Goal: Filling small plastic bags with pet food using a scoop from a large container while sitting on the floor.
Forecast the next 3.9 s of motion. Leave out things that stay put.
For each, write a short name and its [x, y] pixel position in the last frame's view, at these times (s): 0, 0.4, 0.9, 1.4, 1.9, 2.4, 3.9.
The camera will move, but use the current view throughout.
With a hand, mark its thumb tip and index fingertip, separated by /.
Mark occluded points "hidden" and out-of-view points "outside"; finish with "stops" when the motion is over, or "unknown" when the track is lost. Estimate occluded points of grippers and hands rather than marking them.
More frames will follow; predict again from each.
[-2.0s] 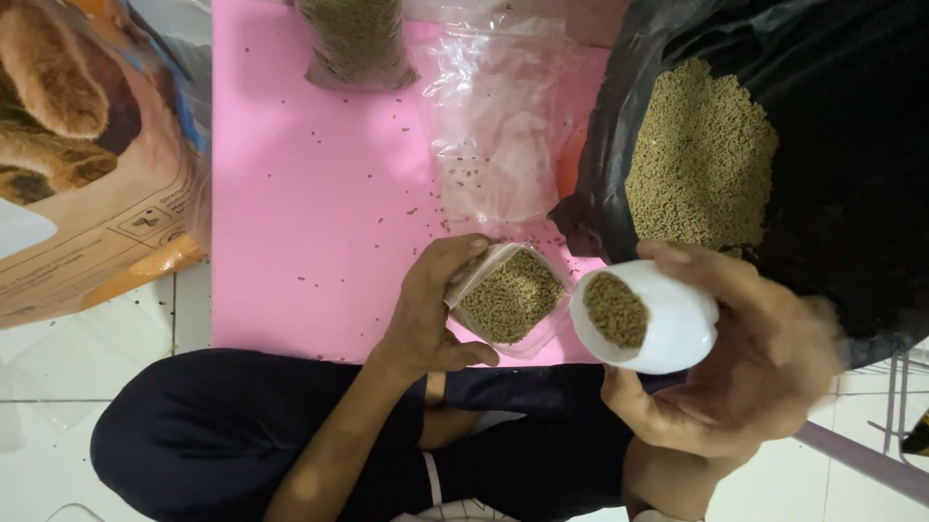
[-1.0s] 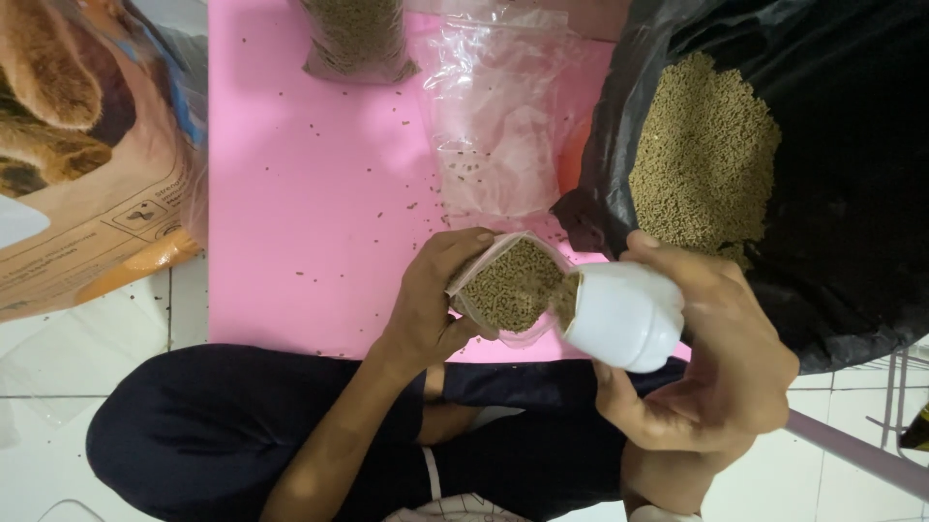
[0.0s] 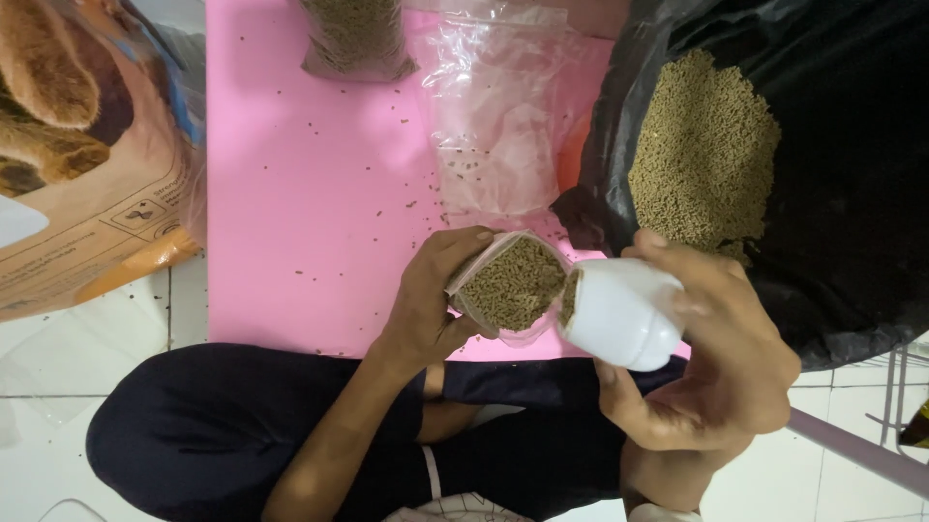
white plastic scoop cup: [621, 312] [719, 333] [711, 208] stops
small clear bag of pet food pellets: [509, 286] [511, 288] [513, 291] [495, 294] [503, 307] [498, 312] [481, 322]
left hand: [495, 331]/[484, 239] [463, 333]/[468, 237] [458, 296]/[456, 292] [426, 291]/[438, 291] [457, 318]/[457, 300] [455, 332]/[443, 306] [419, 316]/[412, 327]
right hand: [603, 343]/[641, 298] [679, 380]/[818, 332] [581, 317]/[556, 286] [562, 307]/[547, 294] [573, 315]/[546, 304] [563, 341]/[570, 288] [560, 314]/[551, 304]

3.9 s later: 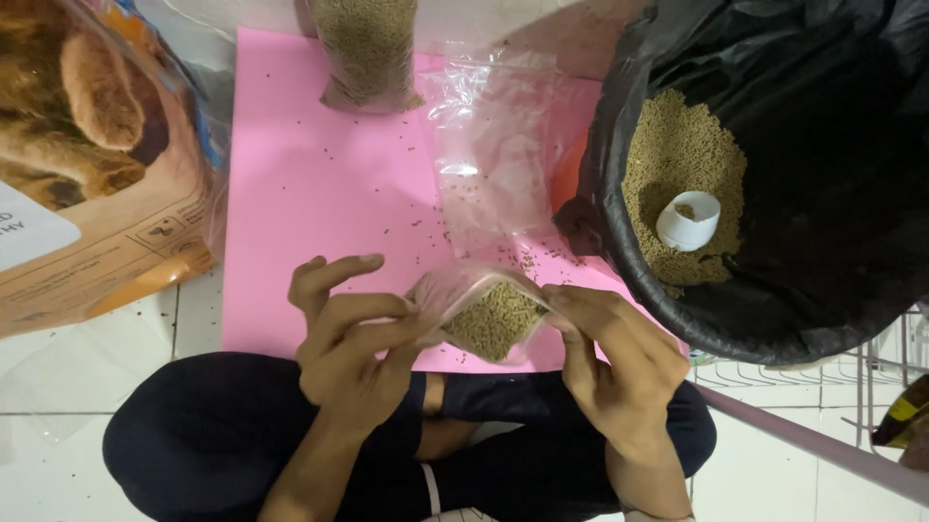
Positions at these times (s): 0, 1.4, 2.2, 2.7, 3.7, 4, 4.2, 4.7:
small clear bag of pet food pellets: [488, 315] [509, 308] [445, 295] [492, 291] [503, 318] [506, 307] [499, 328] [490, 318]
left hand: [433, 310]/[427, 319] [445, 306]/[451, 265] [405, 352]/[416, 256] [449, 358]/[452, 262] [464, 382]/[468, 272] [459, 396]/[461, 260] [468, 393]/[462, 276] [470, 325]/[459, 278]
right hand: [557, 307]/[549, 300] [495, 308]/[486, 266] [442, 332]/[436, 253] [473, 293]/[470, 221] [548, 358]/[516, 251] [581, 372]/[531, 264] [571, 388]/[520, 285] [528, 364]/[490, 257]

